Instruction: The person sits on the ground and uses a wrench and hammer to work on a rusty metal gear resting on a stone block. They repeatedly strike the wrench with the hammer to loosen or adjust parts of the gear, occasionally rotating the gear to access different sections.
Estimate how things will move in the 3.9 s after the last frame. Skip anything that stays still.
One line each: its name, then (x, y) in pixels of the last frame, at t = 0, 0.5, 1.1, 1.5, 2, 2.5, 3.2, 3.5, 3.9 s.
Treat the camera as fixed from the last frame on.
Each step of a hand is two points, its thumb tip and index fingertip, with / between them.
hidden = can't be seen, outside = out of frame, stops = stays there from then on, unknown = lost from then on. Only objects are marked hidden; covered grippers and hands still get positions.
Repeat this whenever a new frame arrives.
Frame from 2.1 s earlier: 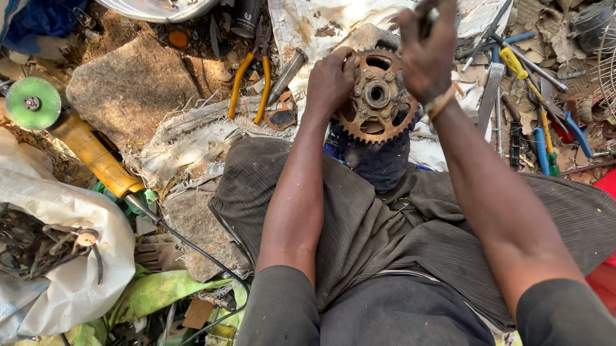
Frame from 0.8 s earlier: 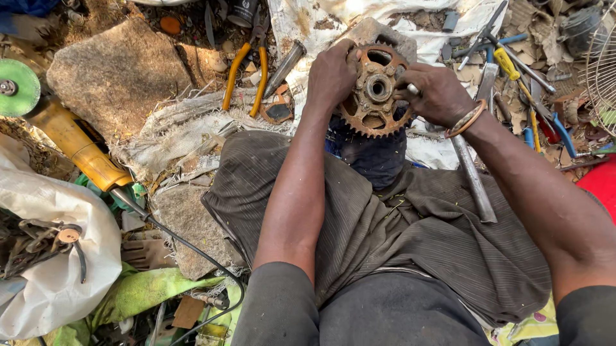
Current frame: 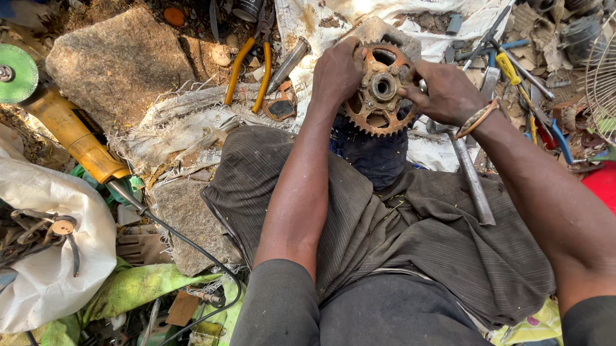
rusty toothed gear with hub: (382, 87) (384, 86) (400, 68) (399, 62) (367, 89) (375, 80) (388, 77) stops
silver combination wrench: (417, 85) (418, 83) (382, 137) (343, 196) (419, 102) (419, 101) (501, 129) (454, 134) (429, 141)
left hand: (364, 48)/(358, 48) (367, 47)/(361, 50) (376, 39)/(374, 26) (364, 31)/(362, 24) (341, 52)/(337, 60) (350, 50)/(339, 56) (350, 64)/(339, 63) (359, 52)/(352, 47) (358, 49)/(348, 44)
right hand: (403, 96)/(411, 87) (400, 98)/(408, 89) (391, 76)/(398, 51) (289, 180)/(283, 162) (407, 93)/(410, 91) (401, 104)/(413, 86) (530, 102)/(502, 113) (472, 142)/(470, 140) (438, 154)/(433, 152)

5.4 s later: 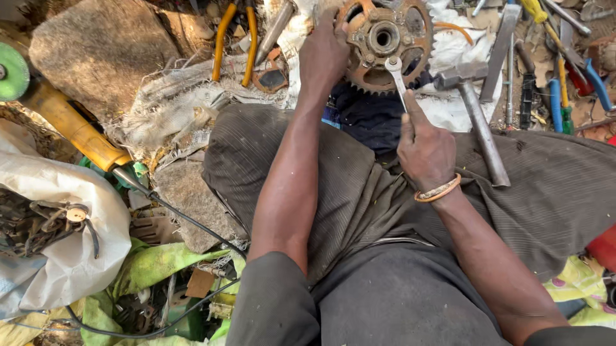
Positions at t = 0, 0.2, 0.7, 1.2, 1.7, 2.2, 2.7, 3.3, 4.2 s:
rusty toothed gear with hub: (383, 41) (382, 44) (395, 35) (400, 59) (404, 42) (408, 39) (400, 43) (398, 32) (391, 43)
silver combination wrench: (403, 96) (399, 96) (412, 85) (454, 65) (489, 40) (482, 32) (480, 34) (486, 22) (479, 26)
flat steel bar: (499, 53) (499, 53) (499, 53) (499, 53) (499, 53) (500, 61) (576, 56) outside outside
left hand: (344, 34)/(335, 21) (345, 31)/(336, 16) (388, 79)/(407, 47) (409, 52)/(400, 56) (426, 32)/(415, 27) (423, 30)/(418, 30) (419, 26)/(415, 28) (418, 27)/(410, 27) (417, 30)/(405, 24)
right hand: (407, 124)/(409, 99) (404, 128)/(408, 98) (410, 123)/(416, 87) (467, 82)/(453, 60) (536, 1)/(518, 9) (483, 98)/(494, 102) (567, 96)/(579, 95) outside (568, 95)/(594, 83)

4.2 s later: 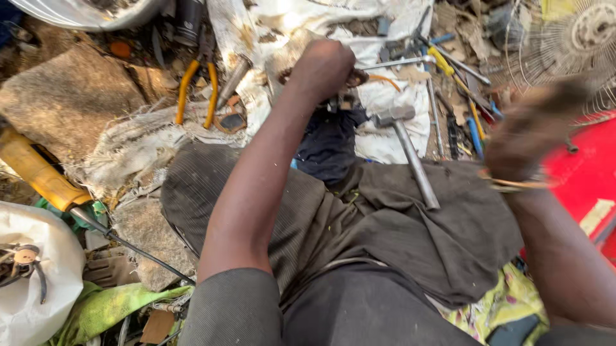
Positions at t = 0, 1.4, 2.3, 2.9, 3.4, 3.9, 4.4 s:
rusty toothed gear with hub: (329, 79) (336, 75) (334, 83) (338, 72) (323, 83) (321, 91) (320, 87)
silver combination wrench: (395, 63) hidden hidden hidden hidden (368, 106) (347, 64)
flat steel bar: (558, 104) (441, 80) (501, 91) (455, 90) (439, 108) stops
left hand: (349, 68)/(339, 64) (356, 71)/(349, 67) (346, 62)/(343, 63) (349, 66)/(342, 63) (336, 130)/(337, 96) (302, 67)/(283, 61) (293, 73)/(285, 66)
right hand: (459, 107)/(477, 98) (446, 105)/(460, 115) (441, 114)/(435, 122) (444, 113)/(454, 116) (369, 95)/(360, 75) (378, 109)/(377, 100) (346, 53)/(342, 37)

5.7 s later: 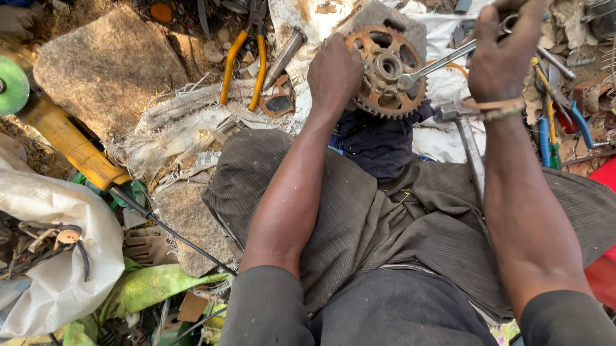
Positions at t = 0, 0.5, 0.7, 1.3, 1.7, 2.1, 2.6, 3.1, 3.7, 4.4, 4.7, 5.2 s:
silver combination wrench: (452, 58) (416, 128) (406, 129) (391, 120) (447, 114) (434, 57) (393, 108) (448, 100) (427, 108) (396, 120) (402, 123) (438, 92)
right hand: (486, 13)/(488, 11) (399, 159)/(402, 158) (391, 166)/(393, 163) (350, 154)/(367, 152) (485, 108)/(479, 106) (469, 4)/(461, 16) (349, 130)/(355, 130) (497, 89)/(492, 84) (376, 65)/(382, 68) (345, 168)/(371, 166) (370, 174)/(375, 163) (450, 93)/(459, 78)

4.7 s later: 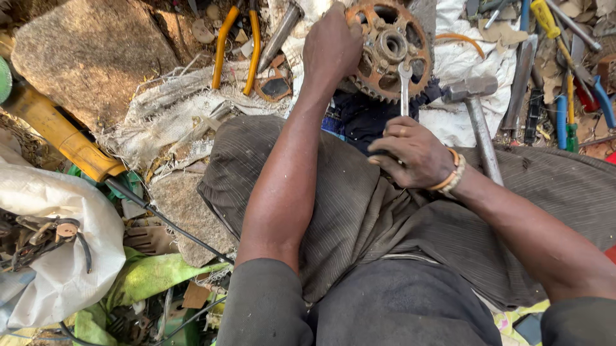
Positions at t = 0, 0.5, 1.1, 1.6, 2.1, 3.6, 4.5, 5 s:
rusty toothed gear with hub: (390, 48) (387, 48) (386, 47) (387, 46) (387, 47) (396, 47) (404, 50) (401, 55)
silver combination wrench: (404, 106) (446, 69) (415, 83) (459, 52) (419, 100) (463, 143) (473, 141) (466, 141)
left hand: (353, 23)/(342, 21) (353, 19)/(341, 18) (349, 26)/(342, 26) (350, 23)/(341, 24) (349, 22)/(341, 21) (423, 66)/(425, 28) (426, 71)/(414, 58) (424, 67)/(413, 54)
right hand: (370, 161)/(375, 149) (458, 70)/(470, 53) (400, 89)/(395, 79) (481, 45)/(497, 29) (421, 114)/(434, 113) (463, 139)/(464, 128) (474, 137)/(474, 125) (467, 136)/(467, 124)

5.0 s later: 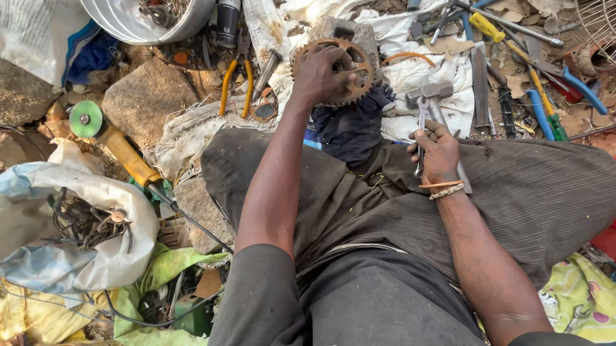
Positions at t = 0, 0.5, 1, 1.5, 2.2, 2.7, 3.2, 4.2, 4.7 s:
rusty toothed gear with hub: (333, 72) (335, 73) (320, 71) (320, 71) (330, 63) (333, 59) (331, 62) (328, 63) (325, 60)
silver combination wrench: (421, 137) (420, 140) (411, 129) (412, 143) (392, 103) (396, 55) (353, 95) (344, 94) (347, 89)
left hand: (355, 79)/(345, 71) (341, 49)/(338, 53) (152, 263)/(147, 264) (164, 280)/(156, 284) (302, 55)/(297, 56) (308, 71)/(299, 69) (313, 79)/(314, 85) (314, 80)/(320, 90) (310, 86)/(306, 92)
right hand: (416, 132)/(419, 124) (416, 134)/(419, 127) (408, 126)/(410, 118) (410, 133)/(413, 125) (384, 94)/(386, 94) (376, 70)/(386, 58) (353, 110)/(351, 93) (348, 107)/(343, 82) (354, 109)/(347, 83)

